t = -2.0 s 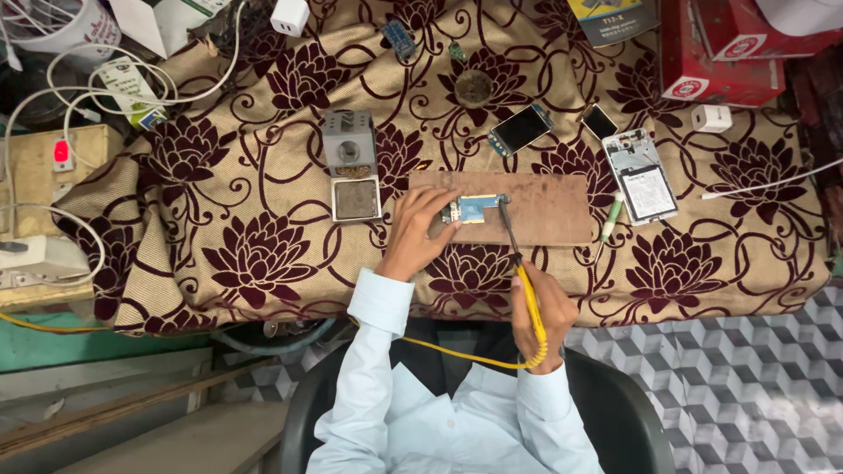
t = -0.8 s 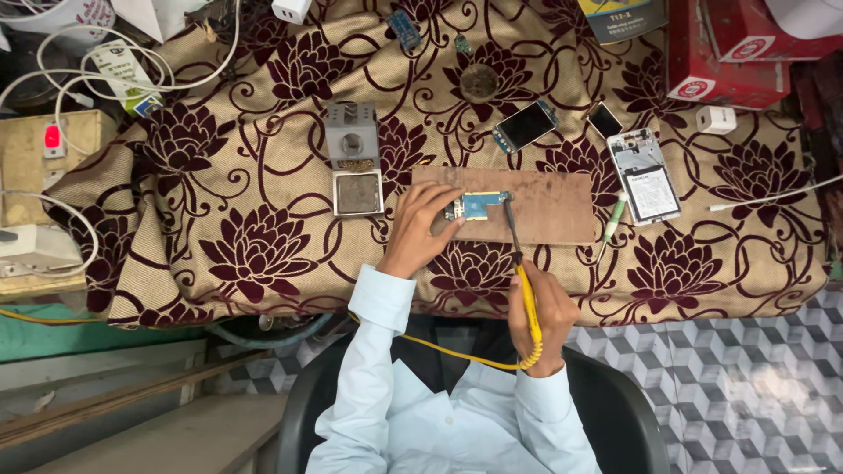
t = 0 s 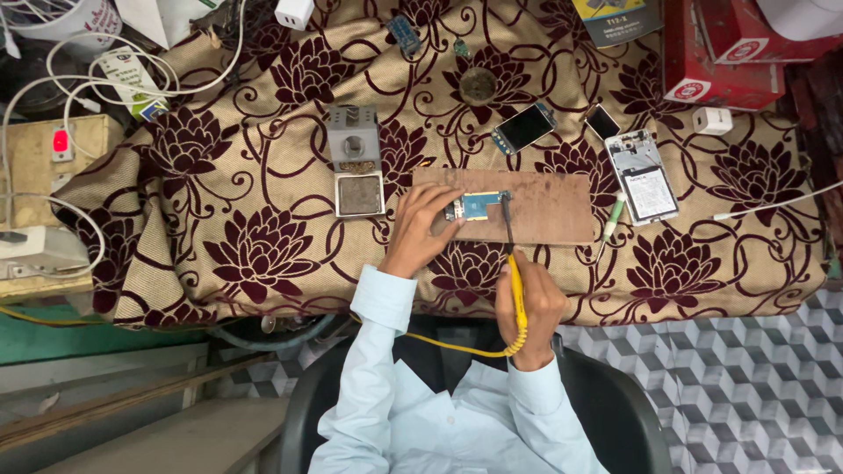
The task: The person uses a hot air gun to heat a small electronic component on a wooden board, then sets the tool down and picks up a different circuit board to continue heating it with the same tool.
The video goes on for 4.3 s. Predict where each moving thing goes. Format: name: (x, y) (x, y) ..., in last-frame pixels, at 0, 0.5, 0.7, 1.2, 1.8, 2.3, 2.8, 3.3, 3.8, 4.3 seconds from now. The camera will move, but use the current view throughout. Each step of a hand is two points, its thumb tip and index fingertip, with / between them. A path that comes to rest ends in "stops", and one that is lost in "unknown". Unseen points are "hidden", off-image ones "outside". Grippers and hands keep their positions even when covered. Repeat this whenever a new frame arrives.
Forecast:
yellow soldering iron: (515, 274) (519, 279) (518, 271) (392, 230) (391, 236) (398, 239) (538, 279) (535, 275) stops
right hand: (511, 267)/(517, 250) (514, 272)/(521, 255) (512, 268)/(519, 250) (382, 228)/(379, 205) (383, 234)/(381, 210) (390, 237)/(389, 212) (533, 277)/(541, 262) (529, 272)/(536, 256) (528, 273)/(535, 256) (532, 267)/(540, 251)

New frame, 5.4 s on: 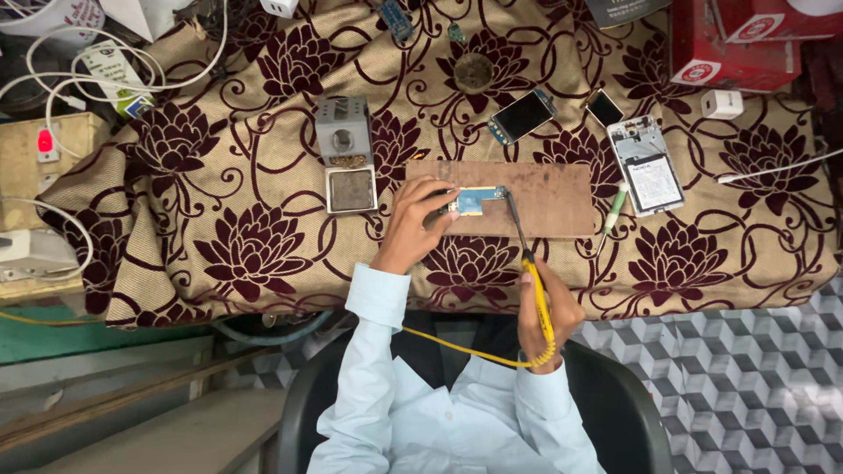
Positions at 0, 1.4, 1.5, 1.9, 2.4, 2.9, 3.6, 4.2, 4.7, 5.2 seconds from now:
yellow soldering iron: (532, 273) (521, 272) (520, 270) (518, 268) (520, 271) (522, 270) (525, 271) (501, 279) (510, 278) (527, 267)
blue L-shaped phone circuit board: (472, 200) (471, 199) (471, 197) (469, 199) (472, 199) (472, 199) (471, 200) (463, 204) (445, 206) (445, 200)
left hand: (456, 216)/(457, 192) (453, 217)/(457, 193) (455, 215)/(458, 189) (454, 217)/(451, 175) (456, 216)/(450, 177) (455, 218)/(449, 176) (456, 217)/(451, 176) (438, 206)/(453, 176) (436, 194)/(452, 161) (437, 220)/(438, 175)
right hand: (531, 273)/(540, 258) (520, 273)/(528, 255) (517, 271)/(526, 254) (514, 267)/(523, 251) (517, 272)/(524, 254) (519, 271)/(527, 253) (523, 273)/(530, 255) (498, 286)/(505, 265) (505, 282)/(514, 261) (522, 271)/(531, 250)

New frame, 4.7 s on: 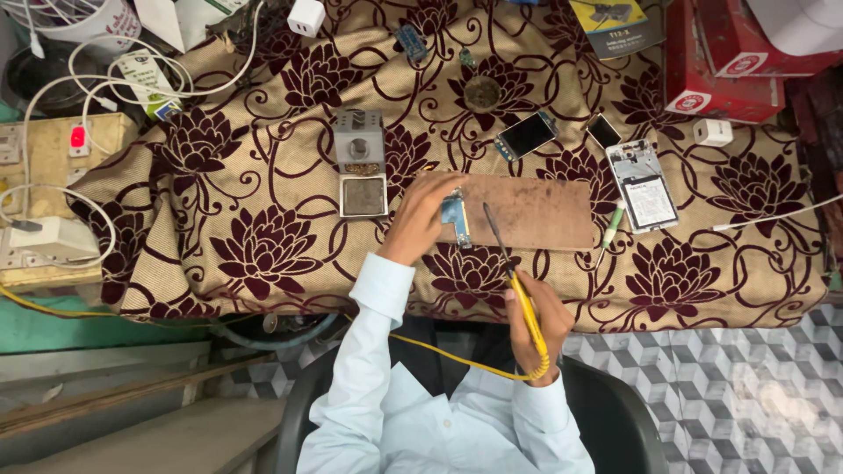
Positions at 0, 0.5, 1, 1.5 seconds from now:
yellow soldering iron: (516, 284) (533, 275) (520, 279) (514, 281)
left hand: (447, 203)/(463, 172) (447, 228)/(449, 185) (447, 229)/(458, 202) (446, 234)/(461, 207)
right hand: (511, 289)/(521, 268) (528, 279)/(537, 259) (518, 285)/(524, 265) (509, 286)/(516, 266)

